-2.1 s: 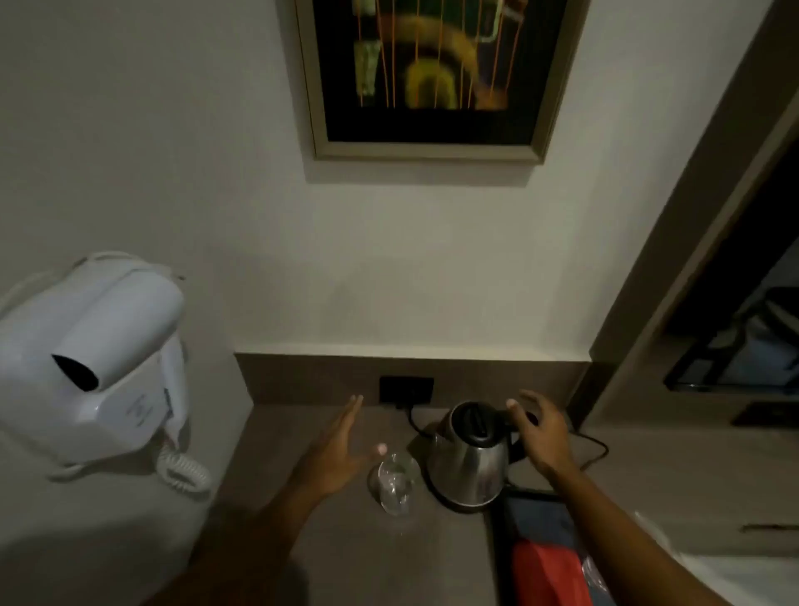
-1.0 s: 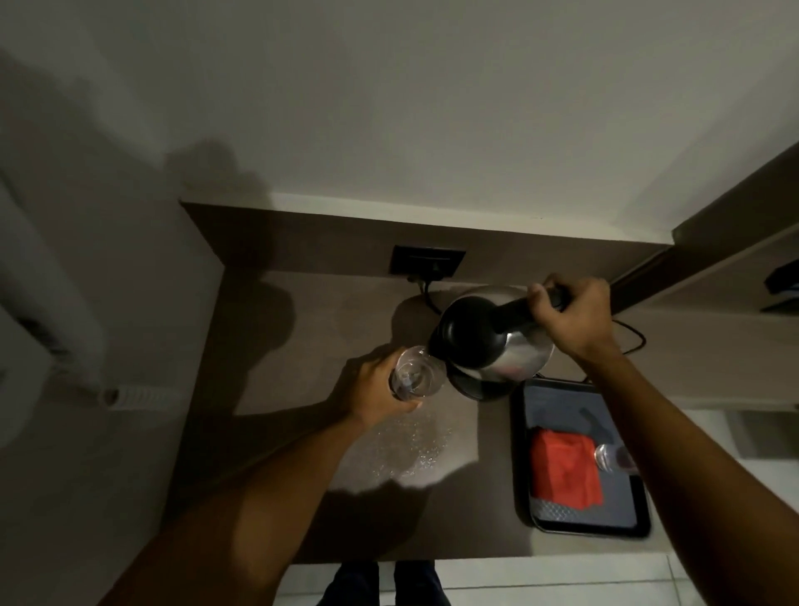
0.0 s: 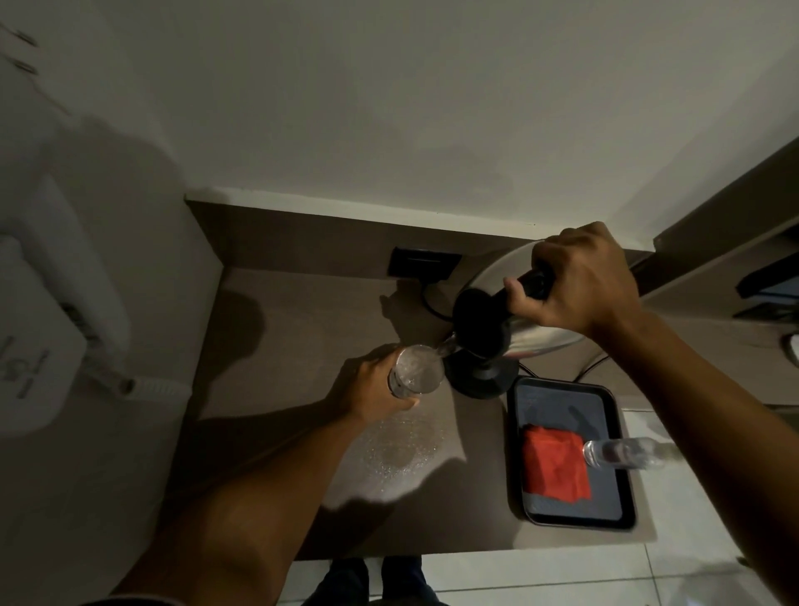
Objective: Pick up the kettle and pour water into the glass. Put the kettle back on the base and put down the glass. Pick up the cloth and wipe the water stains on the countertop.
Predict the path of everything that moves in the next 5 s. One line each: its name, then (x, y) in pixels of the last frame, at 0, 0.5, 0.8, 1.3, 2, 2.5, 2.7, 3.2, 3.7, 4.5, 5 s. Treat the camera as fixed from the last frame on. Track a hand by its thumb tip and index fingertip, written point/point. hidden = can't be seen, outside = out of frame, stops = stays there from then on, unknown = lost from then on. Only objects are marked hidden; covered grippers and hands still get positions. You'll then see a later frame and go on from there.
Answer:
steel electric kettle: (518, 307) (534, 298) (536, 294) (516, 316) (495, 338) (506, 341) stops
red cloth: (556, 464) (556, 464) (556, 464) (556, 464) (556, 464) (556, 464) (556, 464) (552, 453) (547, 438) (362, 445) (456, 424)
left hand: (421, 401)/(407, 349) (419, 404)/(406, 347) (422, 404)/(408, 347) (418, 404)/(405, 353) (419, 403)/(409, 352) (420, 403)/(409, 348) (421, 403)/(408, 347) (420, 401)/(403, 343) (318, 433)/(297, 392) (296, 437)/(293, 402) (292, 443)/(292, 404)
right hand: (507, 273)/(549, 284) (524, 257)/(572, 264) (522, 257)/(574, 263) (518, 268)/(554, 284) (569, 295)/(559, 318) (588, 303)/(574, 313) (599, 298)/(565, 317) (519, 453)/(551, 429) (545, 445)/(547, 439) (329, 484)/(343, 439) (424, 433)/(453, 411)

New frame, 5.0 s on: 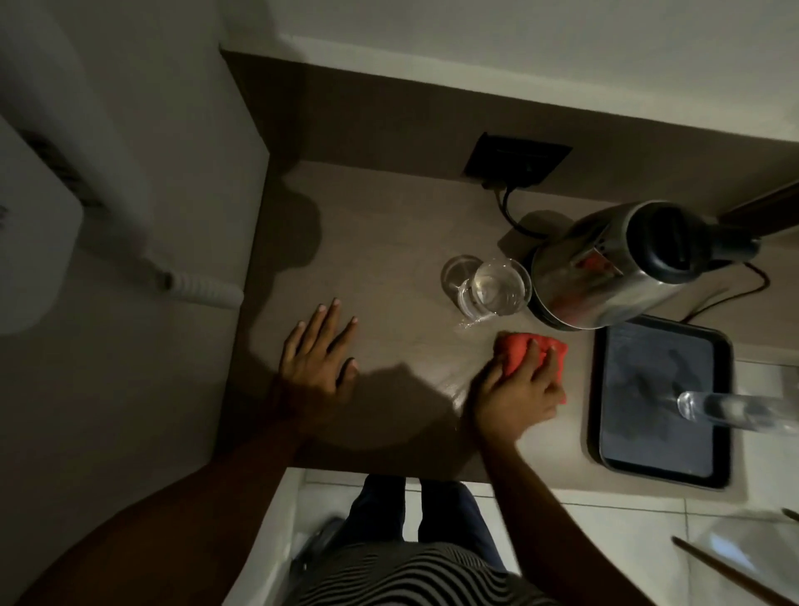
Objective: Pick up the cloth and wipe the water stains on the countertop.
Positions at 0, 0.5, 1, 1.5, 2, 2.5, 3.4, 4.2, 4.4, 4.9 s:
red cloth: (531, 357) (427, 354) (469, 436) (497, 390) (506, 390) (371, 417) (510, 353) (393, 405) (506, 362) (436, 417)
right hand: (494, 363)/(529, 343) (419, 390)/(420, 346) (478, 467)/(456, 433) (461, 413)/(487, 379) (512, 411)/(511, 382) (378, 435)/(361, 414) (492, 371)/(514, 352) (386, 425)/(381, 394) (495, 370)/(498, 348) (422, 422)/(412, 415)

